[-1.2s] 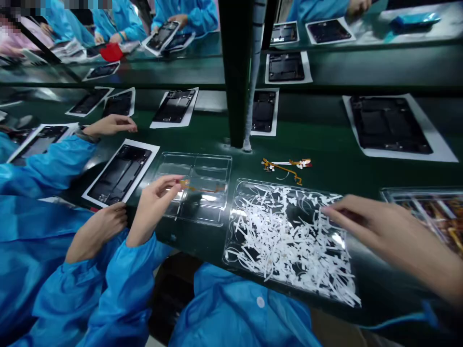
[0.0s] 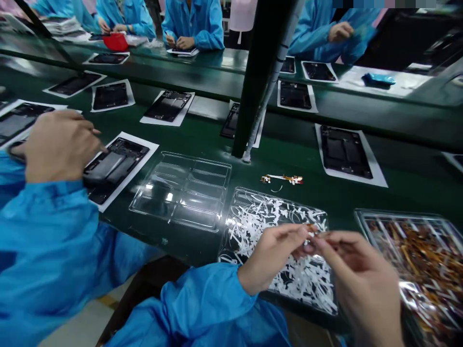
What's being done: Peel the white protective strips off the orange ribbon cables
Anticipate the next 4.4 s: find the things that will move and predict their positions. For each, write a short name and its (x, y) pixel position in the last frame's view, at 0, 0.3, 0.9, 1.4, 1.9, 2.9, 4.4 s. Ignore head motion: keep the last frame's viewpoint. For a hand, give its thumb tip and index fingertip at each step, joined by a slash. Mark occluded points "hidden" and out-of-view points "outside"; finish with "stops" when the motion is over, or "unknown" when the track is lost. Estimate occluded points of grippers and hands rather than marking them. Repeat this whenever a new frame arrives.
orange ribbon cable: (311, 236) (314, 234) (296, 236) (299, 235) (296, 238) stops
left hand: (309, 232)/(320, 233) (325, 254)/(324, 256) (300, 237)/(301, 238) (301, 237)/(303, 234) (295, 237)/(297, 237) (303, 241)/(304, 236) (299, 245)/(302, 237)
right hand: (314, 243)/(322, 239) (323, 262)/(318, 257) (312, 246)/(303, 242) (309, 243)/(306, 246) (304, 247)/(299, 247) (305, 250)/(296, 245) (307, 248)/(297, 244)

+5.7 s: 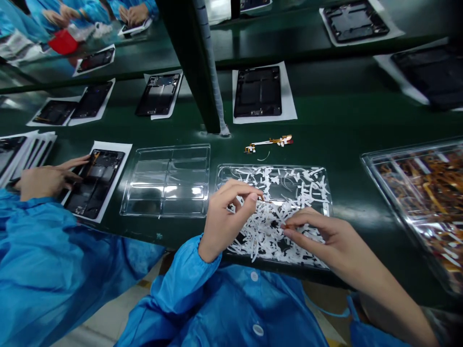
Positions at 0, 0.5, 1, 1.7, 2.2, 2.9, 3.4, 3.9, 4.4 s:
orange ribbon cable: (273, 214) (285, 226) (319, 218) (294, 228) (287, 220) (282, 208) (257, 212) (154, 190) (152, 187)
orange ribbon cable: (269, 143) (269, 143) (269, 143) (269, 143) (269, 143) (269, 143) (269, 143) (256, 146) (253, 141)
left hand: (252, 194)/(259, 192) (281, 221)/(283, 222) (266, 215)/(277, 197) (292, 232)/(295, 232) (291, 223)/(288, 224) (289, 216)/(292, 220) (240, 215)/(245, 217) (132, 189)/(129, 178) (161, 199)/(166, 191)
right hand: (285, 233)/(283, 233) (288, 234)/(283, 235) (345, 240)/(325, 223) (313, 241)/(296, 213) (297, 226)/(300, 235) (294, 229)/(287, 216) (319, 217)/(325, 222) (253, 148)/(254, 141) (248, 147)/(259, 148)

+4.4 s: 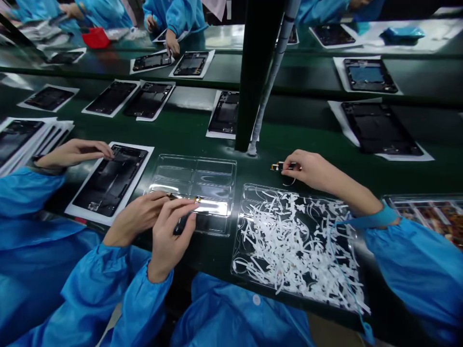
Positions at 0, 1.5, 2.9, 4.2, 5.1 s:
orange ribbon cable: (285, 167) (358, 260) (339, 244) (340, 246) (341, 253)
left hand: (192, 213)/(198, 206) (315, 241)/(316, 242) (311, 243)/(317, 237) (336, 259)/(331, 242) (322, 246)/(323, 241)
right hand: (278, 171)/(287, 173) (343, 264)/(329, 259) (326, 251)/(305, 235) (331, 263)/(314, 251) (329, 259)/(313, 246)

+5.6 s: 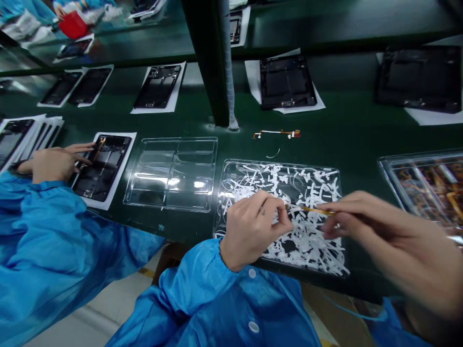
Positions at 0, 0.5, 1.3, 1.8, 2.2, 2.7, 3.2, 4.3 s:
orange ribbon cable: (307, 209) (356, 257) (293, 207) (288, 200) (287, 197) (299, 198) (298, 200) (288, 191)
left hand: (275, 207)/(278, 211) (328, 243)/(338, 246) (294, 206)/(294, 206) (286, 201)/(288, 203) (286, 195)/(286, 199) (290, 198)/(294, 199) (289, 199)/(293, 198) (282, 195)/(290, 197)

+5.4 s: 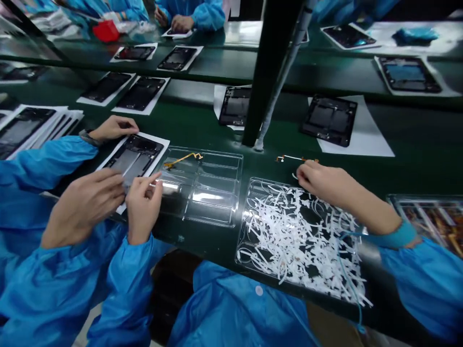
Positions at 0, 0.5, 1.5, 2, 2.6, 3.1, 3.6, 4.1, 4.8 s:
orange ribbon cable: (297, 159) (297, 159) (297, 159) (288, 158) (328, 239) (359, 244) (339, 229) (328, 222) (321, 229)
left hand: (162, 183)/(163, 176) (213, 233)/(223, 227) (206, 225)/(215, 221) (205, 228)/(214, 225) (335, 242)/(349, 234) (372, 255)/(385, 254) (320, 229)/(329, 229) (333, 226)/(340, 219) (319, 225)/(321, 228)
right hand: (297, 175)/(302, 179) (296, 177)/(301, 179) (309, 198)/(303, 198) (276, 158)/(284, 160) (346, 253)/(334, 247) (392, 267)/(370, 258) (380, 247)/(362, 247) (346, 232)/(325, 226) (343, 236)/(321, 232)

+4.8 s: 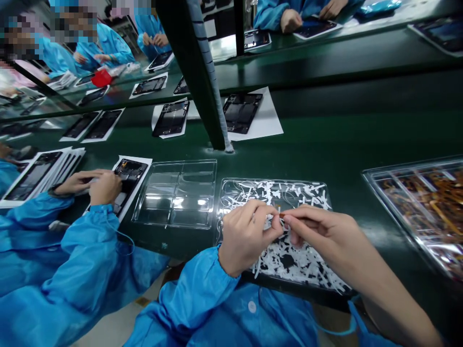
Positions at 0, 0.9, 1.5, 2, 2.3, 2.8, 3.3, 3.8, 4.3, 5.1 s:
orange ribbon cable: (281, 218) (275, 209) (296, 228) (306, 236) (285, 217) (283, 220) (273, 206) (276, 209) (275, 215) (278, 222)
left hand: (271, 214)/(273, 217) (264, 210)/(263, 202) (271, 222)/(275, 226) (307, 244)/(302, 225) (287, 223)/(286, 220) (289, 225)/(284, 228) (275, 208)/(275, 218) (280, 216)/(280, 220) (282, 223)/(277, 227) (277, 227)/(286, 229)
right hand: (288, 221)/(279, 220) (291, 232)/(286, 232) (315, 233)/(308, 237) (305, 240)/(292, 198) (301, 226)/(281, 207) (297, 220)/(296, 222) (290, 228)/(290, 232) (287, 215)/(286, 220) (289, 218)/(290, 226) (285, 225)/(288, 231)

